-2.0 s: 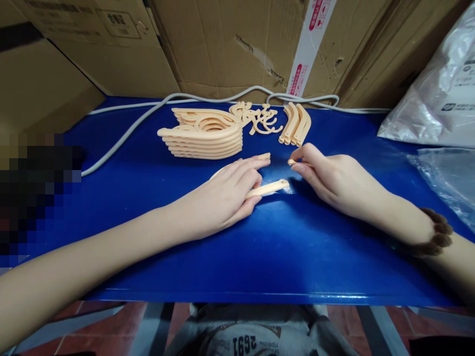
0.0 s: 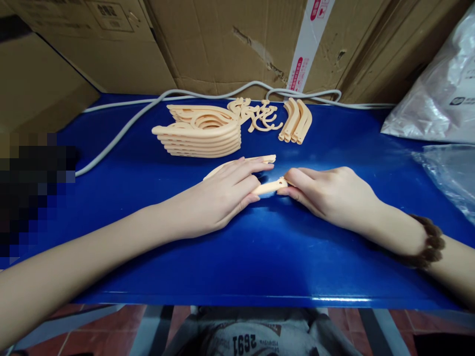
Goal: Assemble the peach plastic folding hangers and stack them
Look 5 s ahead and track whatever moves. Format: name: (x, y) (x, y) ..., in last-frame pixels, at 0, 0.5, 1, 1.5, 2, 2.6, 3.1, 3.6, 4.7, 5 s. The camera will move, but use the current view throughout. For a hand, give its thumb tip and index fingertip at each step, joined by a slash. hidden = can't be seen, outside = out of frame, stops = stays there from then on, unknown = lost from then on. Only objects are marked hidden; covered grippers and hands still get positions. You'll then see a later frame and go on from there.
peach folding hanger: (267, 187) (267, 187) (267, 190) (269, 194) (269, 204) (271, 209) (270, 227) (258, 224) (259, 209) (258, 205)
peach hanger arm: (291, 183) (291, 184) (294, 191) (300, 195) (301, 205) (303, 208) (307, 227) hidden hidden hidden
left hand: (258, 197)/(271, 192) (259, 197)/(273, 192) (259, 199)/(266, 197) (260, 203)/(260, 204) (259, 211)/(264, 210) (259, 216)/(265, 216) (260, 220)/(267, 215) (256, 203)/(275, 177) (260, 194)/(270, 167) (259, 195)/(269, 170)
right hand: (282, 190)/(290, 186) (282, 189)/(294, 185) (283, 193)/(295, 190) (281, 199)/(298, 200) (282, 209)/(301, 210) (282, 213)/(305, 215) (288, 238)/(321, 230) (278, 280)/(298, 246) (282, 238)/(266, 222) (282, 228)/(265, 217)

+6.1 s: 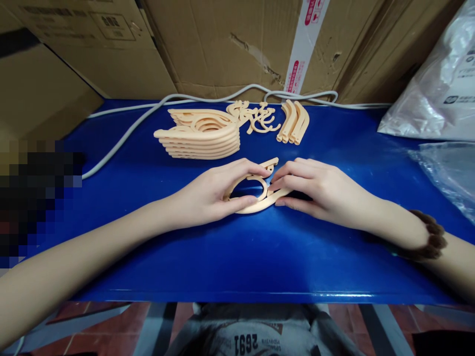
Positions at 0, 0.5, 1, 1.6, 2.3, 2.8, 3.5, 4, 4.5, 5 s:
peach folding hanger: (260, 196) (257, 198) (281, 214) (274, 212) (202, 117) (201, 119) (202, 120) (207, 120) stops
left hand: (259, 200)/(271, 176) (238, 182)/(270, 179) (253, 210)/(277, 188) (271, 247)/(281, 177) (204, 142)/(203, 64) (201, 136)/(204, 85) (204, 136)/(208, 88) (221, 140)/(226, 100) stops
right hand: (281, 201)/(274, 195) (286, 200)/(276, 191) (288, 187)/(280, 174) (286, 189)/(278, 155) (283, 187)/(274, 179) (283, 191)/(274, 185) stops

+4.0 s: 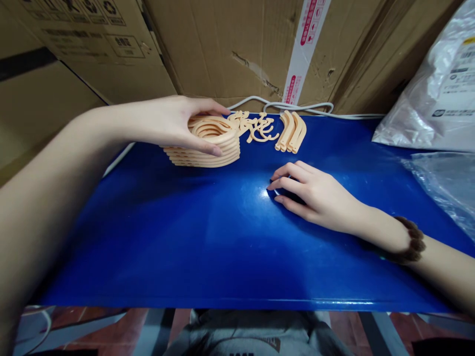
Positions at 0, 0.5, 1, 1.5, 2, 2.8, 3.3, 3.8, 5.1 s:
left hand: (221, 150)/(226, 112) (219, 150)/(227, 115) (219, 150)/(228, 113) (213, 138)/(222, 104) (186, 126)/(186, 118) (181, 125)/(181, 118) (180, 133)/(185, 129) (182, 136)/(191, 124) (176, 120)/(173, 110)

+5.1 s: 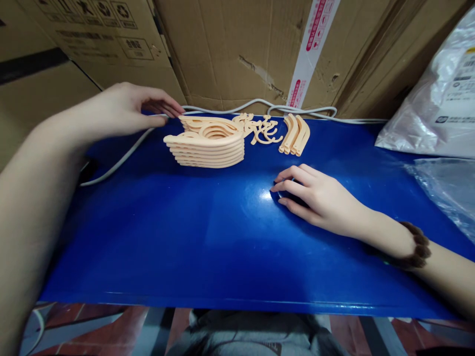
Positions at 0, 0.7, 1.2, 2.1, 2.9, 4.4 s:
peach hanger hook: (264, 137) (264, 137) (264, 137) (262, 147) (271, 192) (269, 182)
left hand: (183, 121)/(180, 111) (268, 209)/(280, 189) (268, 208)/(276, 184) (268, 208)/(276, 188) (263, 200)/(264, 199) (256, 191)/(259, 194)
right hand: (282, 201)/(273, 194) (291, 182)/(287, 176) (290, 179)/(286, 171) (278, 165)/(269, 158) (301, 163)/(289, 141) (279, 198)/(268, 190)

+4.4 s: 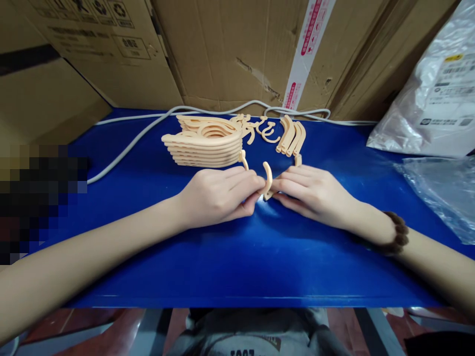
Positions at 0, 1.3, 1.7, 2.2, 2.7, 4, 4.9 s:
peach hanger hook: (268, 180) (292, 144) (286, 154) (293, 158) (293, 156) (290, 162) (293, 161)
peach hanger arm: (246, 163) (272, 186) (251, 197) (252, 187) (258, 180) (265, 187) (263, 188)
left hand: (256, 189)/(258, 191) (269, 216)/(271, 199) (267, 201)/(245, 191) (253, 193)/(249, 191) (261, 186)/(251, 187) (266, 194)/(262, 190) (268, 192)/(260, 185)
right hand: (277, 196)/(267, 188) (291, 151)/(285, 157) (283, 162)/(280, 168) (284, 167)/(285, 151) (287, 165)/(285, 144) (285, 174)/(275, 137) (286, 175)/(275, 140)

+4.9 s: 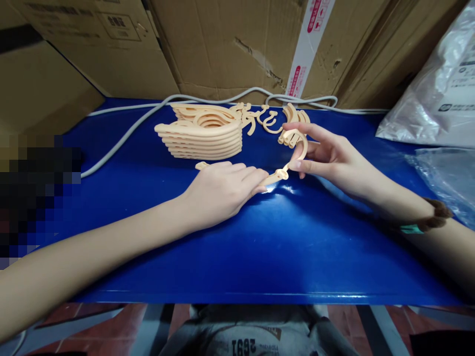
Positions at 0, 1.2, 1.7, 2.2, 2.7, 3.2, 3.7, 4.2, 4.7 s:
peach hanger hook: (298, 151) (298, 156) (273, 150) (271, 154) (275, 157) (275, 156) (275, 154) (271, 151) (270, 151)
peach hanger arm: (264, 182) (264, 183) (252, 191) (237, 206) (237, 208) (237, 207) stops
peach hanger arm: hidden hidden (303, 131) (314, 141) (327, 151) (312, 152) (293, 181) (283, 176) (287, 187)
left hand: (270, 186)/(261, 179) (267, 188)/(263, 180) (269, 192)/(269, 181) (270, 188)/(267, 189) (269, 191)/(271, 185) (271, 191)/(273, 184) (270, 190)/(271, 184) (269, 186)/(269, 181) (271, 182)/(270, 178)
right hand: (289, 167)/(278, 129) (286, 170)/(277, 134) (313, 134)/(306, 122) (314, 137)/(310, 128) (314, 143)/(324, 148) (320, 160)/(315, 149) (296, 186)/(288, 186) (290, 182)/(292, 193) (292, 197)/(307, 207)

